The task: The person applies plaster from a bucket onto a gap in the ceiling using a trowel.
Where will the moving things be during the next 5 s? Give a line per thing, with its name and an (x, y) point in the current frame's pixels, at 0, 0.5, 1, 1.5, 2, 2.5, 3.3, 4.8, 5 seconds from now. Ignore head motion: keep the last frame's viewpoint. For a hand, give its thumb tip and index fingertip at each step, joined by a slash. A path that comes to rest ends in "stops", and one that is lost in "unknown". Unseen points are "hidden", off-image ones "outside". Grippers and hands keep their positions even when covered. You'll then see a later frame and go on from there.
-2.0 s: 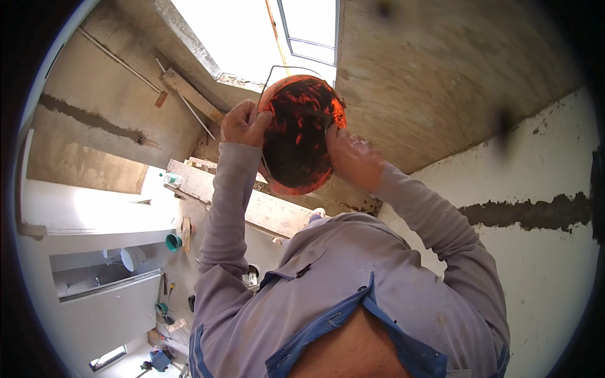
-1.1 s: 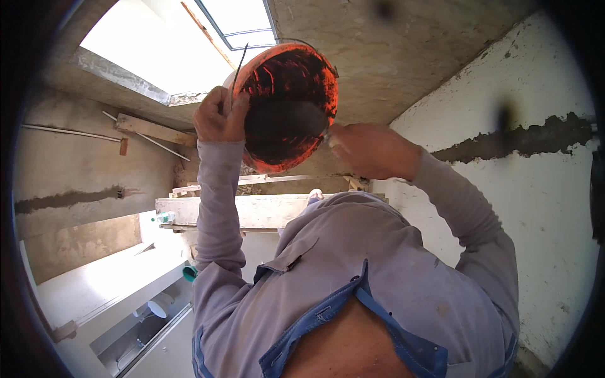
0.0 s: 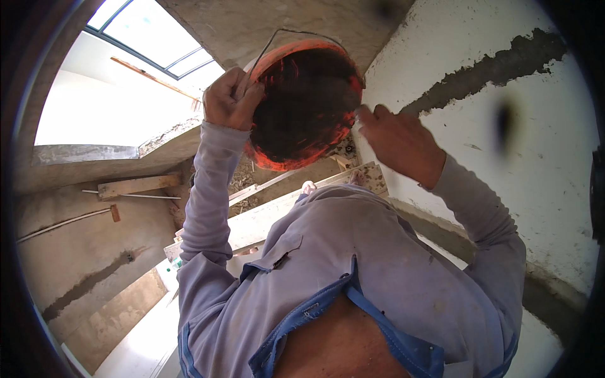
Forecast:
orange plaster bucket: (302, 105) (318, 88) (340, 99) (346, 102) (346, 91) (351, 93) (385, 92) (324, 125) (328, 133)
trowel with wooden handle: (344, 104) (350, 110) (365, 117) (368, 116) (372, 105) (391, 105) (387, 136) hidden hidden
left hand: (259, 87)/(243, 96) (268, 75)/(251, 88) (297, 75)/(277, 85) (310, 74)/(290, 87) (302, 71)/(282, 86) (319, 66)/(297, 77) (345, 75)/(333, 86) (300, 120)/(293, 130) (304, 126)/(296, 136)
right hand: (370, 135)/(371, 124) (374, 127)/(375, 122) (387, 129)/(387, 124) (396, 134)/(396, 126) (389, 115)/(395, 113) (413, 125)/(416, 122) (420, 169)/(412, 150) unknown

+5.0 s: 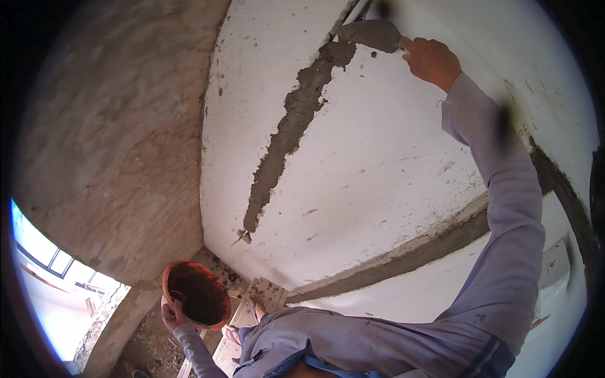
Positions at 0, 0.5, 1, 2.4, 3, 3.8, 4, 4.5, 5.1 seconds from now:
orange plaster bucket: (196, 295) (200, 289) (205, 247) (179, 245) (174, 294) (185, 299) (181, 302) (185, 311) (186, 289)
trowel with wooden handle: (387, 38) (415, 49) (264, 225) (291, 198) (407, 76) (399, 51) (369, 61) (386, 49) (400, 37)
left hand: (175, 301)/(175, 312) (180, 291)/(178, 295) (167, 216)/(158, 231) (140, 258)/(145, 271) (145, 300)/(153, 312) (161, 301)/(164, 314) (159, 307)/(161, 314) (162, 315)/(165, 322) (162, 293)/(162, 307)
right hand: (409, 57)/(407, 47) (422, 64)/(428, 56) (310, 225)/(304, 214) (340, 213)/(329, 197) (423, 82)/(425, 89) (413, 63)/(421, 60) (399, 80)/(404, 72) (408, 70)/(410, 68) (425, 49)/(420, 42)

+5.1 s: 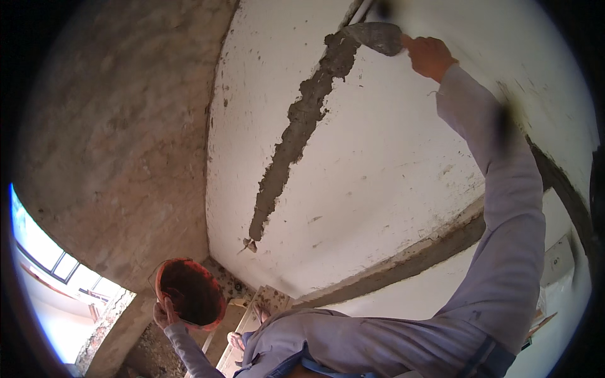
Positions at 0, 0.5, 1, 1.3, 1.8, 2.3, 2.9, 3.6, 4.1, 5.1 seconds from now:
orange plaster bucket: (190, 294) (173, 291) (164, 288) (172, 282) (167, 260) (169, 241) (175, 262) (196, 270) (195, 277) (188, 292)
trowel with wooden handle: (389, 40) (278, 210) (180, 285) (192, 250) (184, 276) (204, 251) (344, 89) (370, 54) (373, 49) (355, 84)
left hand: (166, 297)/(166, 311) (140, 289)/(142, 304) (117, 277)/(120, 294) (139, 265)/(135, 280) (124, 255)/(124, 273) (142, 263)/(132, 252) (143, 275)/(150, 281) (166, 275)/(169, 288) (171, 276)/(173, 289) (161, 294)/(166, 305)
right hand: (414, 50)/(408, 43) (321, 217)/(310, 201) (210, 286)/(199, 281) (219, 253)/(214, 245) (211, 282)/(208, 269) (249, 266)/(228, 242) (383, 104)/(365, 99) (386, 60)/(391, 64) (381, 64)/(386, 57) (375, 97)/(375, 93)

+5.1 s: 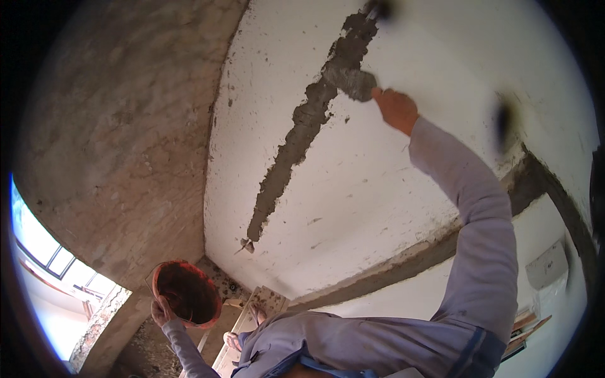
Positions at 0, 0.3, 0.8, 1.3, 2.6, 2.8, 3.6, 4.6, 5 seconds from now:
orange plaster bucket: (187, 294) (186, 293) (181, 314) (184, 318) (190, 352) (189, 360) (194, 341) (260, 228) (247, 242)
trowel with wooden handle: (364, 88) (385, 45) (380, 59) (340, 128) (288, 229) (283, 234) (301, 205) (324, 177) (306, 193)
left hand: (160, 296)/(164, 308) (161, 296)/(164, 306) (157, 317)/(161, 325) (161, 319)/(165, 330) (172, 361)/(178, 371) (174, 372)/outside (181, 357)/(185, 365) (238, 234)/(238, 241) (228, 251)/(227, 252)
right hand: (384, 102)/(384, 98) (396, 65)/(398, 60) (391, 80)/(391, 74) (359, 141)/(358, 135) (298, 236)/(302, 235) (291, 242)/(294, 240) (310, 216)/(312, 213) (344, 196)/(340, 188) (317, 198)/(322, 203)

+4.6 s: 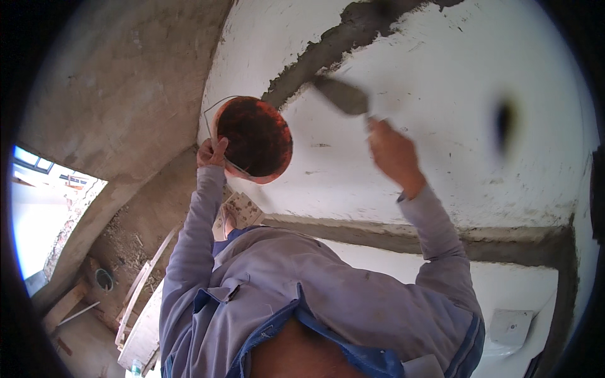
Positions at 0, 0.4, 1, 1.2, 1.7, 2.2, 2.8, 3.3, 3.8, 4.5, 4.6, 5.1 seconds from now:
orange plaster bucket: (251, 139) (230, 152) (211, 162) (228, 149) (217, 163) (166, 219) (196, 176) (224, 148) (173, 197) (164, 215) (167, 210) (168, 204)
trowel with wooden handle: (357, 105) (325, 115) (417, 74) (422, 66) (285, 121) (276, 103) (346, 55) (292, 131) (293, 120) (349, 89) (320, 100) (361, 78)
left hand: (222, 140)/(220, 148) (203, 160)/(203, 159) (187, 171)/(184, 173) (203, 157)/(202, 157) (191, 174)/(190, 170) (151, 239)/(149, 238) (173, 191)/(172, 189) (191, 155)/(191, 153) (151, 214)/(149, 210) (144, 240)/(144, 243) (147, 232)/(147, 234) (149, 225)/(148, 228)
right hand: (373, 139)/(372, 127) (337, 126)/(340, 135) (430, 83)/(430, 96) (438, 88)/(437, 99) (300, 128)/(307, 138) (279, 110)/(282, 115) (357, 63)/(359, 74) (305, 164)/(307, 152) (282, 138)/(290, 143) (326, 105)/(331, 110) (306, 118)/(311, 121) (342, 94)/(342, 98)

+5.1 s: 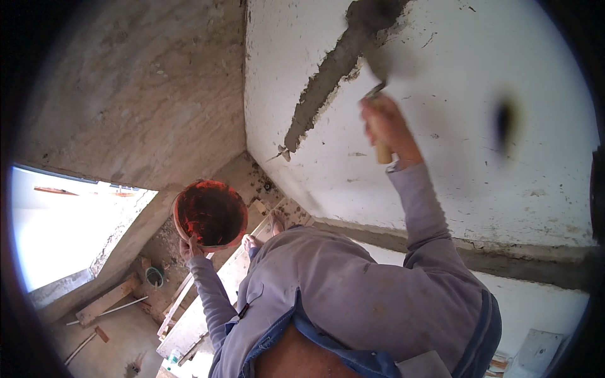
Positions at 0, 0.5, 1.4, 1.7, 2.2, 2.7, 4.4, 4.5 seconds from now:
orange plaster bucket: (210, 215) (217, 220) (235, 204) (233, 210) (239, 203) (237, 187) (195, 236) (197, 234)
trowel with wooden handle: (379, 83) (360, 101) (326, 130) (356, 108) (333, 133) (318, 151) (369, 119) (377, 113)
left hand: (192, 234)/(191, 237) (196, 236)/(195, 238) (213, 220)/(211, 220) (210, 224)/(208, 224) (218, 216)/(216, 217) (202, 190)/(207, 190) (175, 245)/(176, 254) (175, 244)/(176, 255)
right hand: (361, 104)/(363, 107) (340, 122)/(348, 126) (318, 147)/(324, 147) (340, 131)/(348, 131) (325, 156)/(333, 151) (339, 176)/(338, 181) (366, 138)/(377, 137) (368, 136)/(380, 136)

